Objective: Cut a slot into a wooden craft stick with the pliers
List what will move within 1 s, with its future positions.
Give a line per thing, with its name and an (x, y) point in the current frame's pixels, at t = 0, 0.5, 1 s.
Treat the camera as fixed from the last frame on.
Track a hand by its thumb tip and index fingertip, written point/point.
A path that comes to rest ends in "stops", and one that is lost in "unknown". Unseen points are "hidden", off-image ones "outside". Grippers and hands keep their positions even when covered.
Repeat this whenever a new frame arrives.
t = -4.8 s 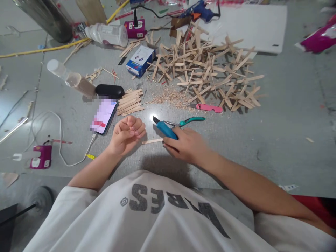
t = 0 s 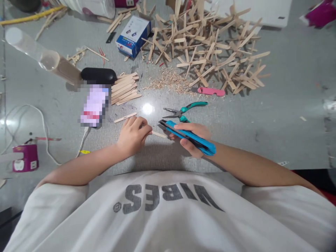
left hand: (152, 129)/(148, 130) (156, 141)/(155, 132) (156, 164)/(164, 135)
right hand: (179, 142)/(172, 127) (172, 137)/(174, 130) (171, 133)/(165, 122)

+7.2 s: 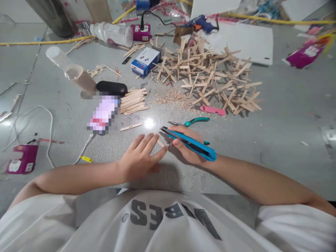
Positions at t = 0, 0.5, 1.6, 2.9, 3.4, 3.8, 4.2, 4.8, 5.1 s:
blue utility knife: (189, 143) (195, 146) (186, 152) (184, 158) (185, 158) (185, 160) (186, 162) (188, 165) (189, 162)
left hand: (159, 166)/(165, 148) (159, 172)/(170, 144) (160, 173)/(171, 144) (158, 173)/(169, 145) (157, 175)/(169, 144) (158, 175)/(170, 140) stops
right hand: (170, 141)/(166, 131) (170, 143)/(167, 138) (166, 148)/(160, 142) (166, 147)/(160, 145) (167, 148)/(160, 147) (168, 149)/(162, 146) (169, 150)/(163, 147) stops

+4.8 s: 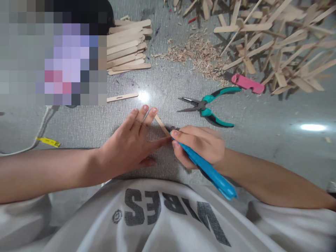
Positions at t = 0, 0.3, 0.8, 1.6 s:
blue utility knife: (203, 165) (204, 161) (204, 162) (209, 171)

